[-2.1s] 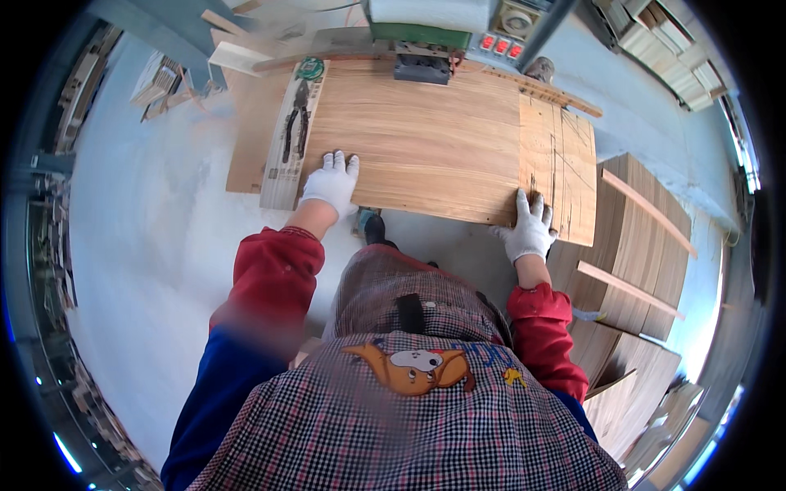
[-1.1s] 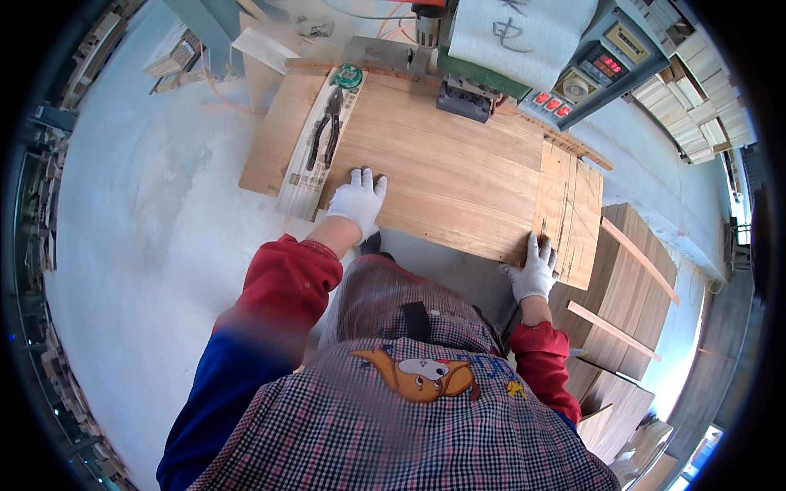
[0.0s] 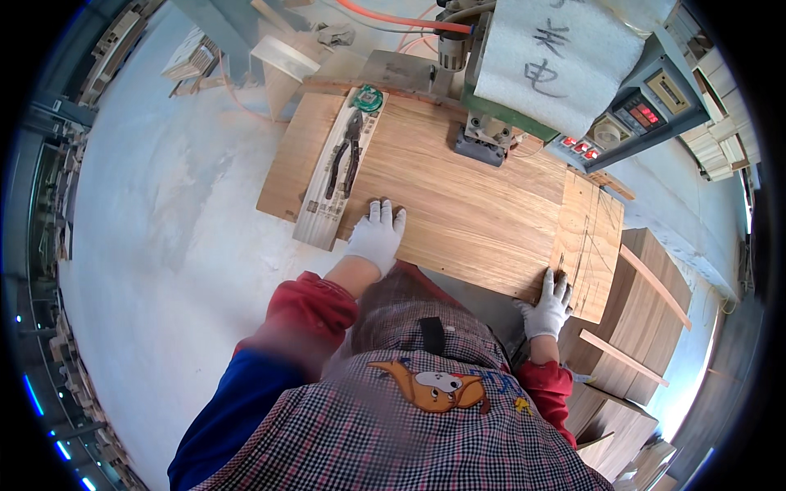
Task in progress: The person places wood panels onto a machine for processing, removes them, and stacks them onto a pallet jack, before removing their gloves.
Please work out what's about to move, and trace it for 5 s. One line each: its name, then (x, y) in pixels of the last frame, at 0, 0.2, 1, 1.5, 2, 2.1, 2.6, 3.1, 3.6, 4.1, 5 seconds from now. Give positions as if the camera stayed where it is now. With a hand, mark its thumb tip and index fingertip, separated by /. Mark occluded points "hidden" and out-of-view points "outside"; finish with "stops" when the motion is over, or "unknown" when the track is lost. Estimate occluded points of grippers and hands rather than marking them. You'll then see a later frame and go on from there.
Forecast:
wood panel with stamped logo: (458, 205) (457, 206) (457, 203) (458, 203) (461, 203) (459, 203) (501, 226) (502, 253) (564, 357) (549, 469) (547, 451)
left hand: (390, 240)/(398, 209) (391, 243)/(397, 208) (388, 252)/(391, 206) (386, 255)/(392, 206) (386, 254)/(391, 206) (387, 255)/(392, 209) (415, 272)/(434, 244) (406, 240)/(418, 214) (489, 269)/(484, 244) (552, 407)/(567, 395) (599, 364)/(600, 363)

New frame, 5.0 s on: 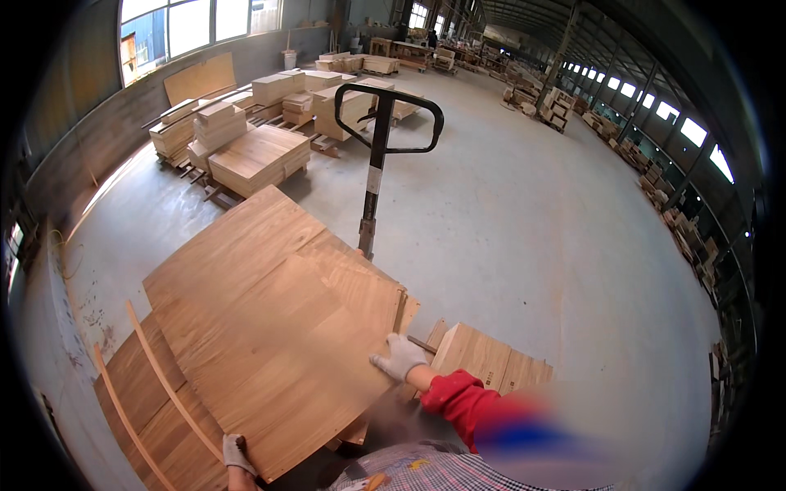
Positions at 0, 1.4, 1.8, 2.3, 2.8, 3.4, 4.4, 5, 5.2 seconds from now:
wood panel with stamped logo: (301, 366) (285, 370) (291, 376) (296, 382) (299, 379) (298, 380) (299, 383) stops
bunch of stamped wood panels: hidden (277, 344) (280, 350) (283, 358) (289, 362) (297, 363) (303, 365) (311, 375) (309, 374)
left hand: (229, 438)/(227, 437) (199, 398)/(189, 383) (201, 403)/(184, 383) (197, 404)/(184, 387) (191, 406)/(173, 385) (183, 406)/(172, 387) (200, 414)/(170, 389) (184, 408)/(174, 391) (186, 409)/(176, 393)
right hand: (364, 354)/(382, 340) (387, 348)/(381, 333) (390, 349)/(384, 335) (397, 350)/(387, 338) (391, 350)/(385, 337) (397, 345)/(399, 322) (393, 349)/(403, 321) (395, 352)/(404, 324) (399, 352)/(402, 325)

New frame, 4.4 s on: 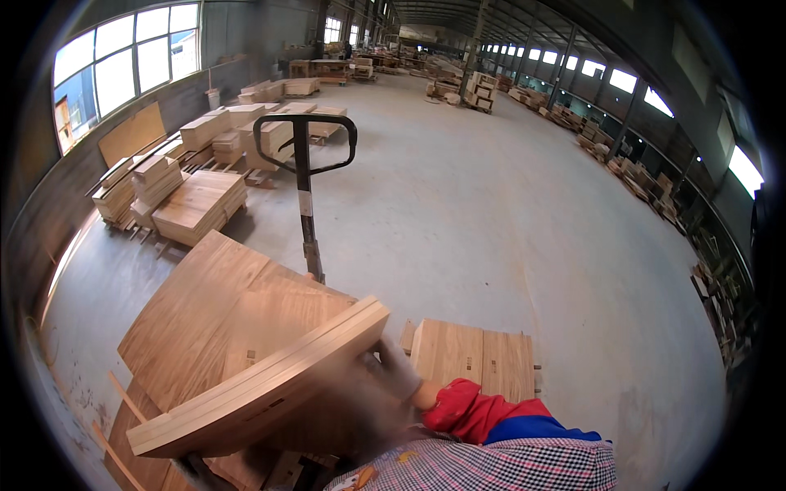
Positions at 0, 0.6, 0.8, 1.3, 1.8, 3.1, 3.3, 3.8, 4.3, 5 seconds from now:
wood panel with stamped logo: (285, 409) (290, 414) (289, 414) (287, 407) (375, 436) (551, 376) (550, 369) (537, 363) (515, 369) (506, 369)
left hand: (206, 459)/(174, 441) (190, 455)/(178, 442) (192, 456)/(181, 443) (189, 444)/(174, 431) (263, 468)/(251, 463) (466, 383)/(452, 394) (469, 383)/(457, 396) (502, 417)/(499, 428) (518, 420)/(511, 425) (518, 426)/(513, 432)
right hand: (361, 358)/(364, 330) (363, 360)/(366, 332) (367, 359)/(365, 334) (366, 352)/(360, 339) (444, 382)/(439, 386) (580, 401)/(573, 411) (578, 392)/(573, 401) (550, 343)/(550, 348) (518, 334)/(516, 337) (511, 331)/(508, 328)

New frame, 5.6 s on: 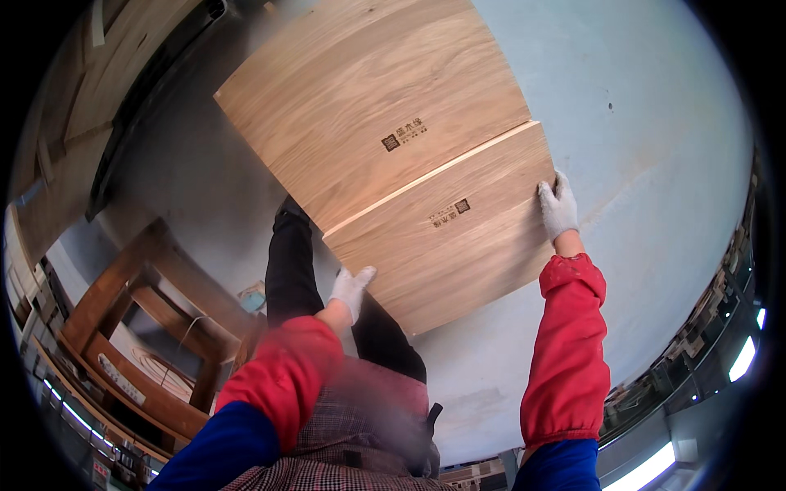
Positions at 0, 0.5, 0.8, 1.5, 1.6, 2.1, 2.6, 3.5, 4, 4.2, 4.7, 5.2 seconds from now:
wood panel with stamped logo: (452, 236) (449, 237) (451, 238) (482, 230) stops
left hand: (371, 270)/(362, 254) (374, 272)/(364, 257) (377, 270)/(367, 258) (167, 236)/(173, 221) (127, 226)/(136, 210) unknown
right hand: (542, 183)/(550, 170) (543, 183)/(550, 169) (544, 184)/(559, 168) (373, 348)/(379, 332) (341, 339)/(351, 314) (126, 224)/(163, 173) unknown

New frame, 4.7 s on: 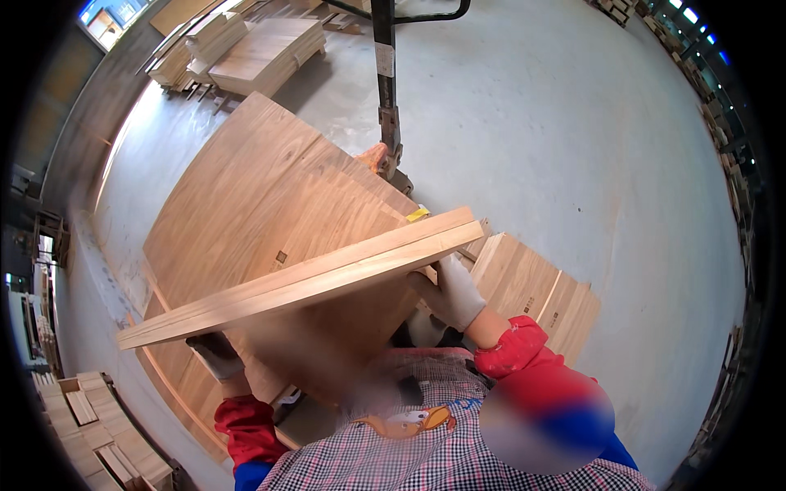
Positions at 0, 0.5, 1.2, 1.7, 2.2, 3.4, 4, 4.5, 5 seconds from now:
bunch of stamped wood panels: (313, 301) (309, 283) (324, 300) (319, 310) (310, 303) (477, 290) (504, 309) (500, 302) (507, 300)
left hand: (184, 342)/(187, 313) (239, 363)/(252, 352) (290, 391)/(291, 383) (245, 391)/(255, 384) (232, 371)/(228, 356) (376, 263)/(365, 256) (513, 243)/(495, 237) (516, 248)/(503, 244) (525, 244)/(525, 236)
right hand: (414, 278)/(418, 242) (405, 215)/(410, 213) (381, 237)/(396, 218) (372, 254)/(390, 251) (404, 225)/(403, 218) (557, 321)/(546, 322) (476, 379)/(475, 375) (469, 357)/(466, 357) (467, 350)/(463, 350)

